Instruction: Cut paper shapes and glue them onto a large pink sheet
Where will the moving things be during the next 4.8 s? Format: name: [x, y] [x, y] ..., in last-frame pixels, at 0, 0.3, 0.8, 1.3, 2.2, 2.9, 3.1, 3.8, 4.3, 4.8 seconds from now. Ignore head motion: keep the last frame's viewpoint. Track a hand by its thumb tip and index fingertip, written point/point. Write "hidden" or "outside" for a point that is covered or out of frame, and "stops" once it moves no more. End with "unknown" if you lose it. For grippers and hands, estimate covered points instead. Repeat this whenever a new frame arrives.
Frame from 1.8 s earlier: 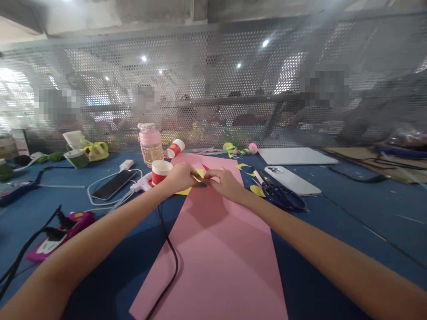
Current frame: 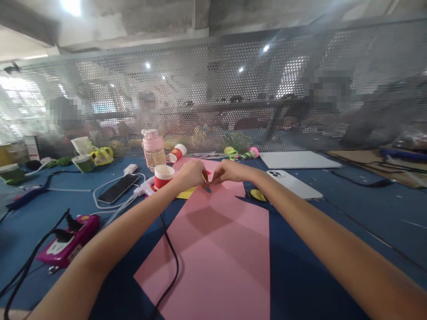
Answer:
large pink paper sheet: [213, 249] [209, 250] [208, 248] stops
left hand: [209, 190]/[206, 181] [207, 188]/[209, 181] [204, 188]/[204, 184] [203, 190]/[203, 184] [202, 190]/[202, 187] stops
right hand: [210, 186]/[211, 187] [213, 190]/[214, 190] [212, 190]/[214, 190] [213, 191]/[214, 190] [212, 195]/[213, 189] [211, 193]/[213, 192] [212, 193]/[213, 191] [213, 197]/[214, 188] stops

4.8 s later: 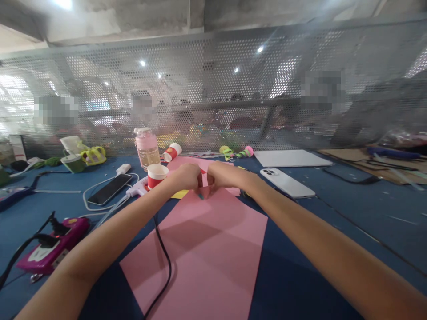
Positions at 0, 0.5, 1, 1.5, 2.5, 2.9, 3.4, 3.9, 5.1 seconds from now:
left hand: [196, 193]/[200, 189] [196, 193]/[198, 189] [197, 193]/[199, 190] [197, 194]/[199, 189] [196, 191]/[199, 190] [202, 187]/[204, 183] [206, 205]/[208, 203] [215, 193]/[207, 179] [216, 189]/[202, 175]
right hand: [208, 198]/[213, 192] [207, 192]/[208, 192] [209, 198]/[211, 192] [207, 194]/[209, 194] [207, 193]/[208, 194] [217, 191]/[215, 185] [207, 220]/[210, 197] [203, 216]/[214, 197] [203, 214]/[213, 196]

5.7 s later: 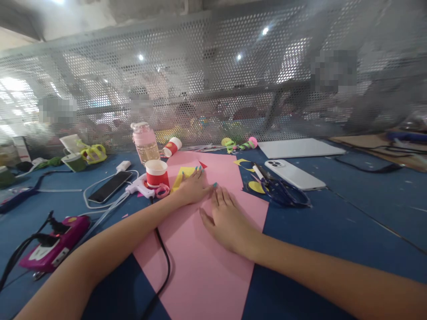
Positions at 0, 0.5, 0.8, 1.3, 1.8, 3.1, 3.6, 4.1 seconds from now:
left hand: [214, 184]/[205, 171] [212, 189]/[208, 175] [214, 189]/[207, 177] [219, 188]/[210, 175] [216, 191]/[214, 180] [215, 205]/[209, 173] [214, 205]/[210, 175] [214, 209]/[209, 178]
right hand: [203, 211]/[214, 190] [203, 213]/[213, 192] [203, 212]/[213, 192] [204, 212]/[213, 192] [203, 214]/[219, 189] [210, 195]/[204, 172] [210, 196]/[204, 174] [212, 198]/[206, 176]

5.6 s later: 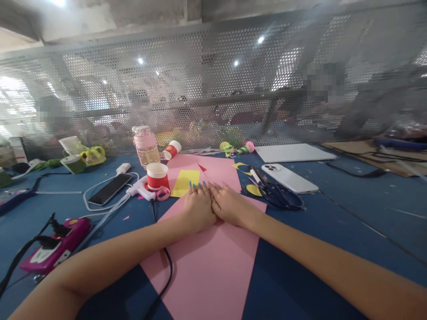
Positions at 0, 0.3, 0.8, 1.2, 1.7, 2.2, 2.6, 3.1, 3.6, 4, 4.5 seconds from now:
left hand: [212, 209]/[209, 186] [215, 209]/[207, 185] [214, 212]/[207, 187] [210, 210]/[210, 189] [214, 212]/[208, 190] [217, 217]/[208, 191] [217, 218]/[208, 188] [215, 207]/[205, 182] [213, 200]/[203, 177] [210, 202]/[205, 181] [214, 204]/[211, 178]
right hand: [211, 197]/[205, 184] [209, 197]/[206, 184] [210, 197]/[204, 185] [213, 201]/[206, 187] [211, 202]/[209, 187] [207, 204]/[209, 186] [207, 204]/[209, 184] [206, 196]/[207, 178] [206, 189]/[205, 175] [201, 196]/[202, 181] [199, 193]/[202, 174]

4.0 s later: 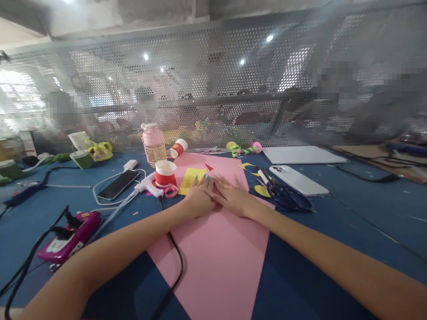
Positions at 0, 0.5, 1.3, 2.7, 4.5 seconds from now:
left hand: [217, 200]/[213, 180] [222, 202]/[219, 176] [221, 205]/[216, 173] [226, 212]/[216, 178] [216, 211]/[215, 182]
right hand: [209, 193]/[209, 179] [207, 191]/[210, 172] [207, 194]/[209, 174] [218, 194]/[217, 168] [159, 186]/[164, 159]

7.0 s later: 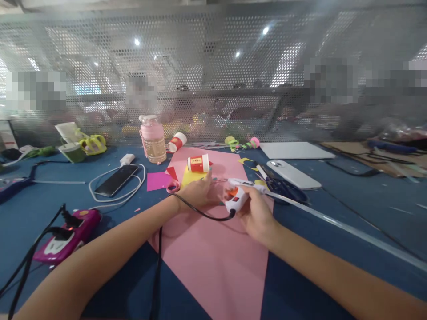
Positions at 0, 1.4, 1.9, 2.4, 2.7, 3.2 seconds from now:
right hand: [237, 184]/[236, 183] [231, 181]/[229, 188] [233, 181]/[228, 186] [232, 181]/[230, 187] [235, 179]/[233, 185] [239, 178]/[235, 185]

